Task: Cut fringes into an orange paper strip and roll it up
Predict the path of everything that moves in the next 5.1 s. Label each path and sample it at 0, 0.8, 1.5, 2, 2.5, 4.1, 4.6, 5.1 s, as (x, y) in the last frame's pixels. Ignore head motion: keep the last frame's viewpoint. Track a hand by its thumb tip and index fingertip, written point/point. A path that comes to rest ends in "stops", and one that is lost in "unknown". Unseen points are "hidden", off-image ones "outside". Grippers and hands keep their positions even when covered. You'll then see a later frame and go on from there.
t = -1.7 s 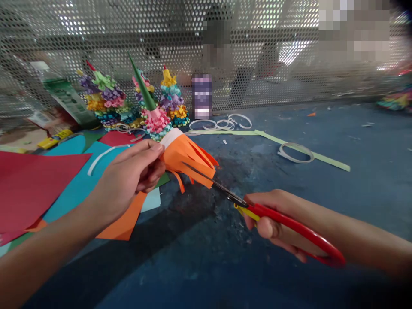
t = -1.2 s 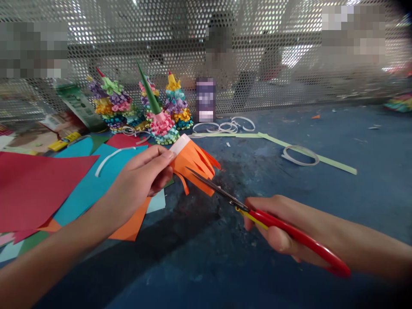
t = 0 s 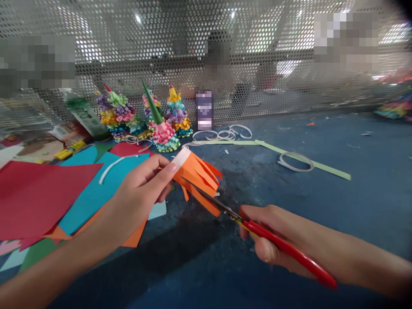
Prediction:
orange fringed paper strip with white edge: (197, 178) (191, 170) (263, 187) (246, 200) (201, 174) (226, 191) stops
scissors with red and yellow handles: (251, 227) (259, 231) (345, 183) stops
left hand: (177, 166)/(170, 182) (168, 161)/(159, 178) unknown
right hand: (249, 258)/(252, 246) (270, 265)/(271, 257) (346, 156)/(311, 124) (315, 202)/(285, 198) (270, 201)/(271, 205) unknown

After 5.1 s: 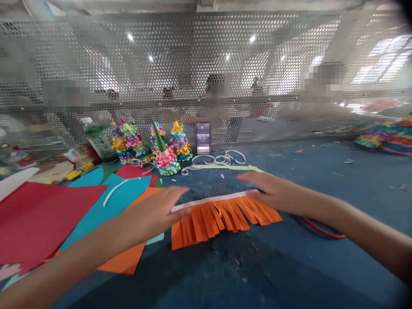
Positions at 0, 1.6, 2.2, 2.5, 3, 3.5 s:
orange fringed paper strip with white edge: (224, 215) hidden (298, 195) (286, 228) (243, 210) (238, 207)
left hand: (191, 215)/(189, 195) (161, 208)/(168, 196) outside/(246, 229) (233, 267)/(244, 267) (195, 201)/(202, 194) (176, 228)/(188, 230)

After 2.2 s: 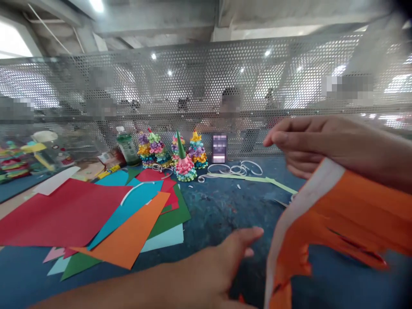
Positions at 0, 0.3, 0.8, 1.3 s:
orange fringed paper strip with white edge: (325, 210) (311, 245) (259, 222) (254, 219)
left hand: outside/(273, 236) (262, 269)/(270, 274) (215, 206)/(220, 200) (202, 228)/(213, 232)
right hand: (272, 143)/(266, 147) (265, 162)/(262, 167) (274, 180)/(275, 183) (279, 197)/(277, 200)

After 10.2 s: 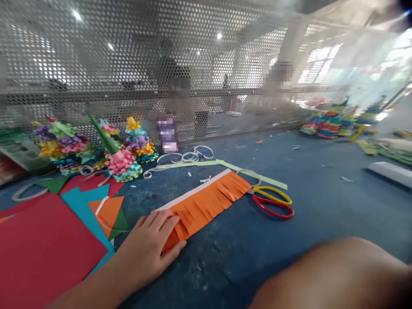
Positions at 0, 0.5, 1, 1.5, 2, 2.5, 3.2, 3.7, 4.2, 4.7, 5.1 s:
orange fringed paper strip with white edge: (203, 204) (187, 194) (186, 196) (185, 192) (181, 191) (183, 190) (185, 191) stops
scissors with red and yellow handles: (261, 196) (261, 196) (260, 190) (260, 185) stops
left hand: (184, 240)/(183, 219) (175, 232)/(171, 211) (164, 231)/(165, 226) (160, 219)/(156, 230) (158, 216)/(156, 228) (158, 218)/(159, 223) (158, 220)/(159, 224) (159, 220)/(154, 229) (155, 223)/(156, 229) (154, 225)/(159, 225) (154, 224)/(156, 228)

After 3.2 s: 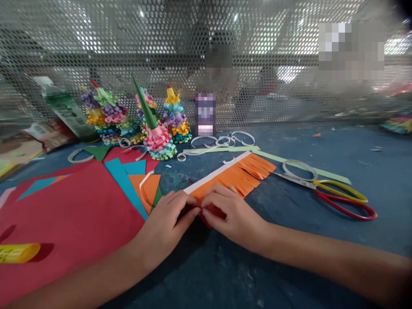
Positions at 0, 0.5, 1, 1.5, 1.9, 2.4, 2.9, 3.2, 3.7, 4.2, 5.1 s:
left hand: (198, 208)/(198, 212) (198, 208)/(192, 216) (194, 211)/(192, 215) (193, 212)/(196, 213) (194, 212)/(194, 215) (195, 214)/(194, 217) (193, 213)/(195, 213) (194, 214)/(194, 216) (192, 216)/(194, 217) (193, 214)/(194, 215) (193, 215)/(192, 218)

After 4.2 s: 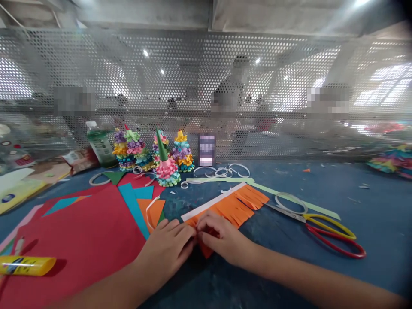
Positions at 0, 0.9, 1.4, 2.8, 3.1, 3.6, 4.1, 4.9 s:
orange fringed paper strip with white edge: (229, 208) (228, 208) (226, 209) (232, 217) (232, 221) (231, 221) (233, 223) (233, 231)
left hand: (192, 239)/(194, 240) (193, 239)/(192, 243) (194, 237)/(194, 238) (192, 233)/(192, 234) (196, 238)/(193, 238) (198, 242)/(191, 241) (201, 250)/(193, 243) (195, 248)/(195, 246)

